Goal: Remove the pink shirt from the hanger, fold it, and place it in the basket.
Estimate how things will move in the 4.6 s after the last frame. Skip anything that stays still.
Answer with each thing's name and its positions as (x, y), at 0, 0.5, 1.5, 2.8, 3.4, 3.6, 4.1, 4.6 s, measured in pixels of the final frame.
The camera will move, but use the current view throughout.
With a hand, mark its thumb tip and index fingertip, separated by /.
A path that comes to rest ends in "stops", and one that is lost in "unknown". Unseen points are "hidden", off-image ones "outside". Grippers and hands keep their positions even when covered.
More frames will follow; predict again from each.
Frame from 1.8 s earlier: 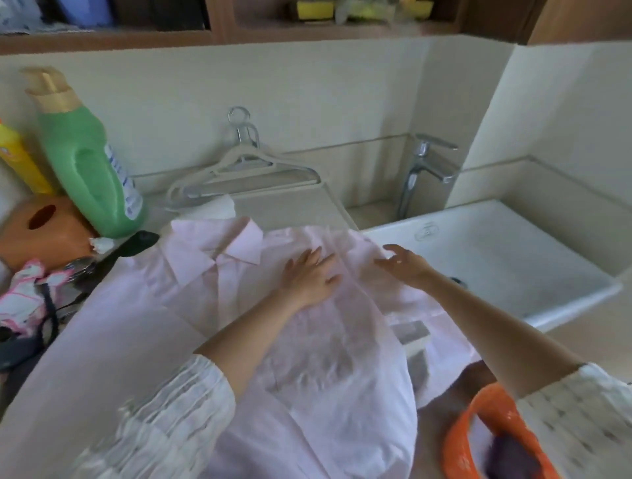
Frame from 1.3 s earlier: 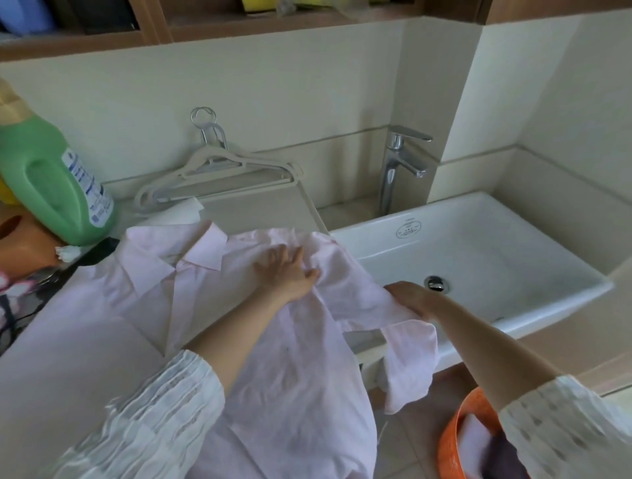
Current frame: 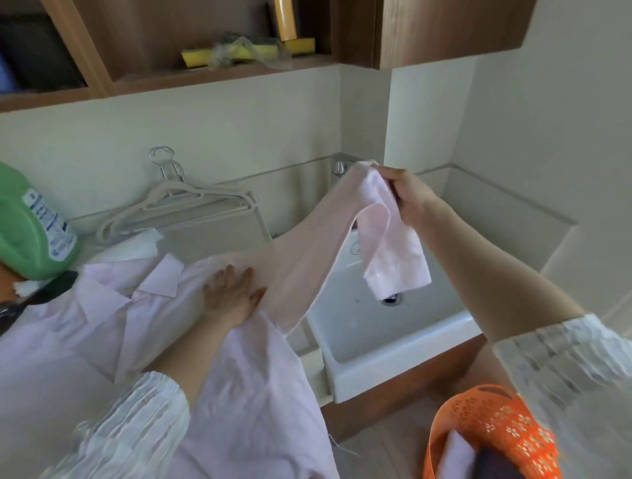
pink button-up shirt: (158, 390) (144, 428) (148, 445) (149, 434) (135, 455) (134, 471) (152, 440) (159, 446)
left hand: (261, 288)/(248, 267) (145, 255)/(197, 281) (138, 399)/(125, 377) (176, 379)/(151, 371) outside outside outside outside
right hand: (363, 170)/(351, 176) (177, 253)/(157, 220) (285, 341)/(281, 324) (304, 335)/(304, 333) (307, 337)/(310, 348) (303, 338)/(307, 356) (301, 340)/(306, 355) (301, 341)/(312, 360)

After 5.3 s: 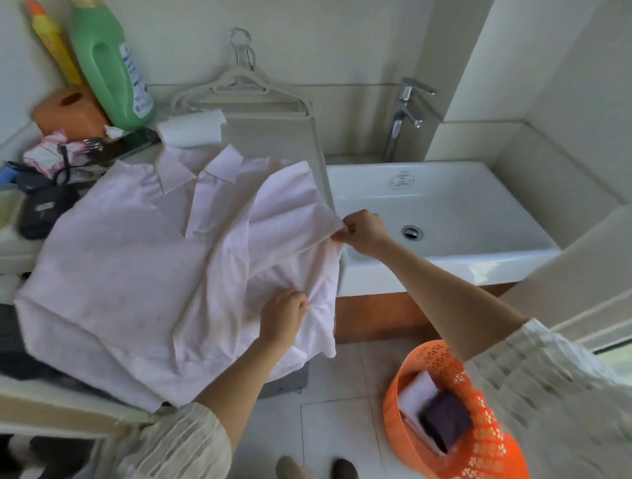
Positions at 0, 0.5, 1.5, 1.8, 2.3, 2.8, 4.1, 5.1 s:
pink button-up shirt: (193, 272) (209, 285) (229, 279) (228, 276) (213, 238) (210, 205) (186, 221) (198, 250)
left hand: (306, 316)/(301, 316) (271, 294)/(261, 299) (179, 235)/(182, 237) (109, 205)/(108, 199) (99, 142)/(96, 151) (67, 79)/(76, 78) (283, 232)/(281, 222) (258, 333)/(267, 311)
right hand: (337, 234)/(352, 239) (345, 223)/(351, 227) (307, 188)/(310, 181) (286, 183)/(304, 157) (276, 123)/(283, 121) (268, 75)/(271, 72) (326, 228)/(329, 232) (292, 330)/(321, 283)

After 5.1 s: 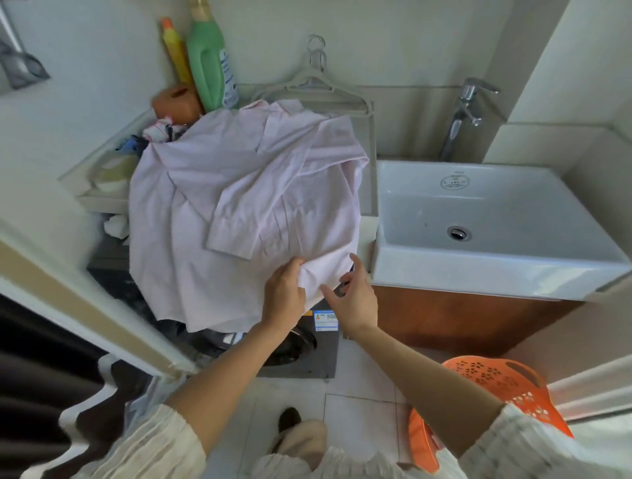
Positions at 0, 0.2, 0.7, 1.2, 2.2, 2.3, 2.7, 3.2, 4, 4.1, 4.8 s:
pink button-up shirt: (252, 207) (247, 210) (247, 222) (249, 214) (250, 208) (250, 204) (253, 204) (251, 207) (237, 201) (242, 203) (243, 206)
left hand: (289, 283)/(299, 267) (282, 282)/(291, 272) (231, 288)/(246, 285) (267, 291)/(269, 296) (241, 203)/(240, 214) (224, 181)/(223, 194) (235, 169)/(231, 177) (180, 170)/(181, 172) (262, 238)/(255, 245) (265, 223)/(258, 233) (262, 167)/(263, 160)
right hand: (319, 288)/(352, 253) (281, 296)/(322, 242) (362, 300)/(349, 279) (362, 323)/(351, 321) (304, 211)/(303, 209) (302, 204)/(305, 207) (256, 220)/(246, 206) (255, 228)/(241, 224) (309, 204)/(309, 188) (308, 226)/(309, 200) (295, 173)/(296, 175)

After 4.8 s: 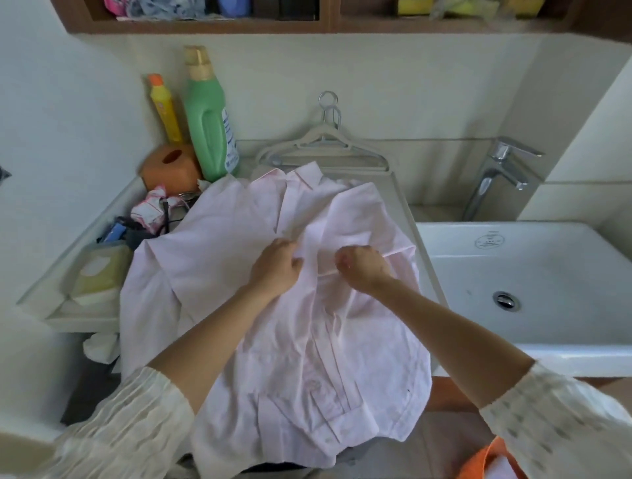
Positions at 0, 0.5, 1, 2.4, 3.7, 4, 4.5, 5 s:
pink button-up shirt: (276, 306) (277, 302) (285, 307) (293, 290) (277, 313) (277, 321) (284, 314) (283, 299)
left hand: (299, 257)/(296, 245) (275, 271)/(275, 278) (273, 291)/(269, 275) (263, 212)/(246, 231) (241, 344)/(263, 312) (229, 375)/(255, 319) (231, 291)/(207, 307) (301, 261)/(290, 235)
right hand: (340, 263)/(337, 262) (295, 263)/(306, 266) (316, 262)/(314, 276) (327, 213)/(318, 206) (356, 346)/(315, 328) (330, 368)/(314, 369) (317, 258)/(313, 256) (306, 242)/(305, 220)

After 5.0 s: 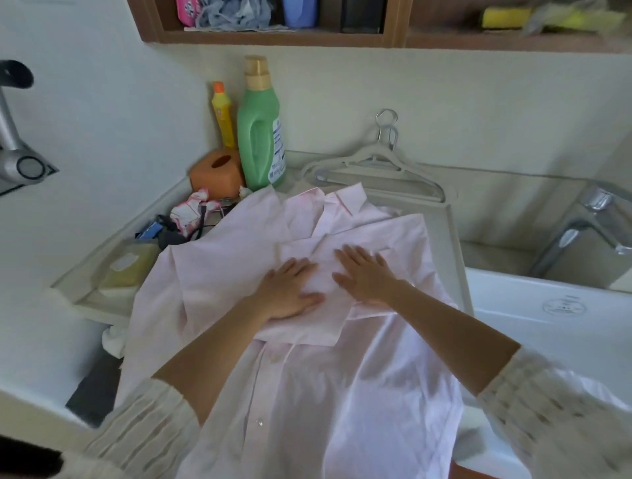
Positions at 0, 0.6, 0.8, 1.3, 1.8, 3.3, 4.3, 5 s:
pink button-up shirt: (296, 331) (322, 304) (316, 304) (319, 293) (310, 290) (300, 346) (310, 340) (318, 325)
left hand: (321, 295)/(316, 262) (285, 190)/(284, 198) (292, 160)/(290, 176) (315, 187)/(301, 195) (292, 186)/(284, 174) (247, 248)/(254, 242) (213, 269)/(237, 254) (323, 262)/(328, 242)
right hand: (332, 273)/(337, 248) (373, 189)/(371, 196) (361, 181)/(367, 201) (359, 191)/(362, 187) (365, 189)/(370, 183) (396, 260)/(398, 252) (464, 311)/(446, 286) (349, 264)/(354, 245)

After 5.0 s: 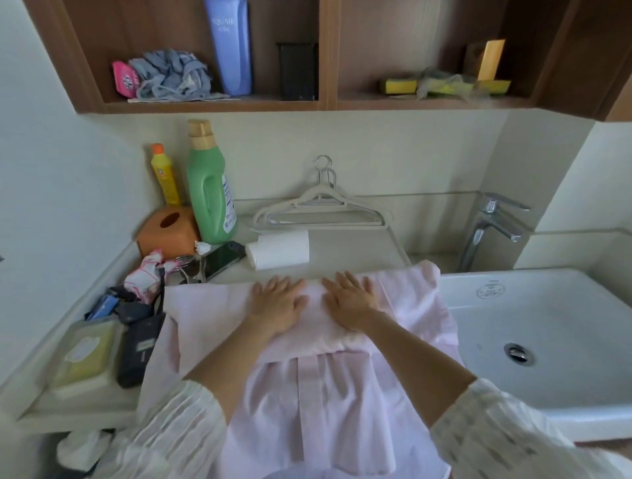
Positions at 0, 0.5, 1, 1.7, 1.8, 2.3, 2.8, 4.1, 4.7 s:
pink button-up shirt: (311, 360) (312, 364) (316, 367) (311, 316) (311, 333) (306, 350) (303, 345) (318, 344) (347, 345)
left hand: (303, 298)/(301, 278) (234, 300)/(225, 284) (262, 314)/(256, 287) (237, 286)/(259, 266) (228, 328)/(257, 302) (286, 305)/(290, 299) (271, 325)/(262, 303) (273, 286)/(274, 287) (272, 308)/(288, 292)
right hand: (327, 294)/(326, 276) (397, 285)/(420, 276) (359, 296)/(365, 287) (399, 276)/(393, 266) (407, 319)/(394, 295) (329, 308)/(324, 292) (372, 310)/(384, 291) (288, 320)/(287, 308) (339, 317)/(329, 313)

